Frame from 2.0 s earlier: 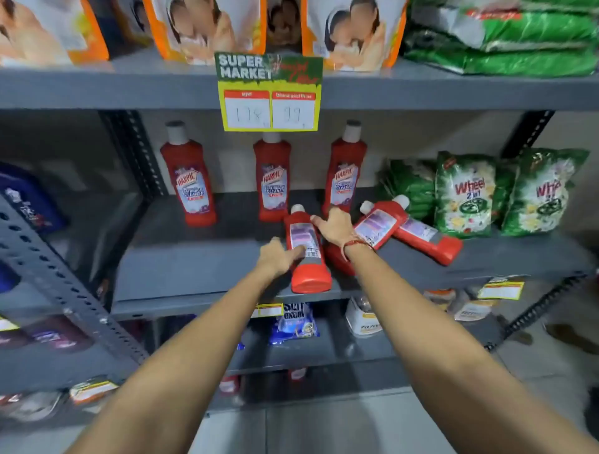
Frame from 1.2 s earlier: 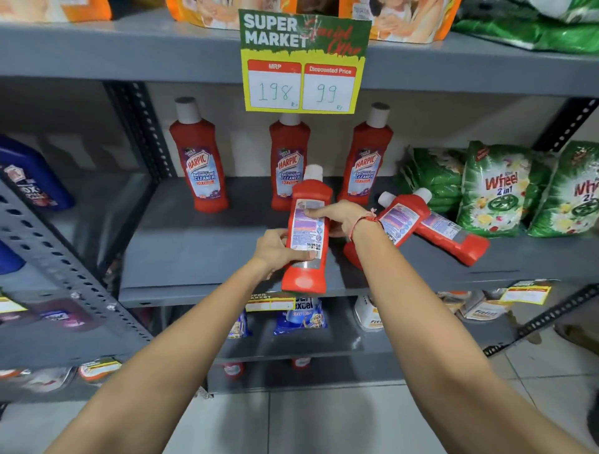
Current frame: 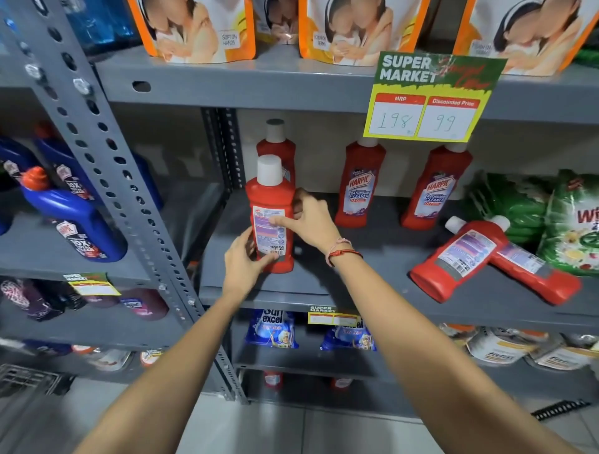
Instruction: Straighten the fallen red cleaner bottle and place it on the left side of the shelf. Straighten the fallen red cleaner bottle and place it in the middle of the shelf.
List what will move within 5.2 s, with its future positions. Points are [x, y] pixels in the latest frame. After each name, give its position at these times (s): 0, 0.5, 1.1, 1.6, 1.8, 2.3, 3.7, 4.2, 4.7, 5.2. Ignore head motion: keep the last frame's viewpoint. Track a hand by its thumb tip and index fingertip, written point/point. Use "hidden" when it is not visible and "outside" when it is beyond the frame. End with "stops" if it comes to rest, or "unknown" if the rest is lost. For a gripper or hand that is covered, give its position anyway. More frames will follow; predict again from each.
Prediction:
red Harpic cleaner bottle: [462, 256] [462, 256] [462, 256] [462, 256] [462, 256] [462, 256] [370, 211] stops
left hand: [280, 255]/[260, 228] [290, 255]/[267, 239] [264, 261]/[264, 237] [262, 258]/[257, 238] [262, 260]/[257, 241] [271, 274]/[257, 270] [354, 249]/[345, 232] [359, 244]/[349, 229] [361, 249]/[345, 232] [372, 263]/[359, 244]
right hand: [269, 221]/[287, 207] [263, 219]/[287, 214] [271, 254]/[275, 229] [267, 253]/[279, 240] [267, 254]/[277, 240] [307, 248]/[319, 232] [364, 232]/[374, 205] [365, 241]/[372, 212] [367, 231]/[376, 215] [363, 231]/[378, 213]

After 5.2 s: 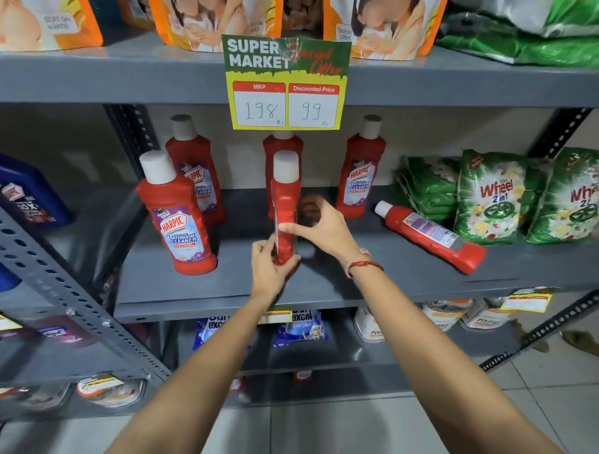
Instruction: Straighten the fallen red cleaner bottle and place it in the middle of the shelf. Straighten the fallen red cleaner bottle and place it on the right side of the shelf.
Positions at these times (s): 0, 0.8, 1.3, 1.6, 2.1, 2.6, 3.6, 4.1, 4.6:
red Harpic cleaner bottle: [431, 236] [431, 236] [432, 230] [431, 232] [433, 241] [413, 199] [389, 206] [385, 205] [382, 206]
left hand: [299, 256]/[286, 239] [284, 260]/[281, 245] [369, 257]/[357, 258] [404, 222]/[390, 231] [430, 225]/[419, 231] [409, 199]/[392, 180] [383, 255]/[363, 238] [375, 252]/[364, 233] [372, 253]/[359, 237]
right hand: [278, 226]/[296, 206] [285, 246]/[299, 227] [421, 229]/[432, 229] [429, 235]/[442, 232] [422, 248]/[443, 236] [393, 225]/[413, 201] [372, 222]/[393, 218] [385, 230]/[396, 213] [375, 251]/[377, 234]

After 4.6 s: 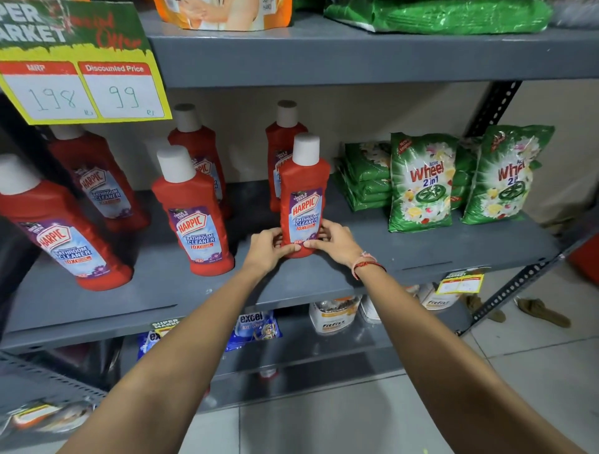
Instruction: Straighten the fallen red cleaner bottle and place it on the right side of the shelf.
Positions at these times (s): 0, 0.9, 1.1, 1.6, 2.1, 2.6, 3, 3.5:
red Harpic cleaner bottle: [194, 216] [194, 216] [194, 216] [196, 216] [191, 237] [188, 245] stops
red Harpic cleaner bottle: [303, 199] [318, 226] stops
left hand: [300, 249]/[290, 233] [306, 277]/[294, 257] [248, 277]/[244, 268] [203, 261]/[199, 245] [195, 283]/[195, 268] [166, 284]/[164, 270] [74, 274]/[66, 270] [77, 282]/[76, 263]
right hand: [304, 246]/[309, 227] [314, 278]/[327, 252] [307, 284]/[323, 267] [212, 266]/[229, 238] [209, 284]/[222, 263] [214, 293]/[223, 289] [113, 292]/[131, 284] [96, 276]/[113, 253]

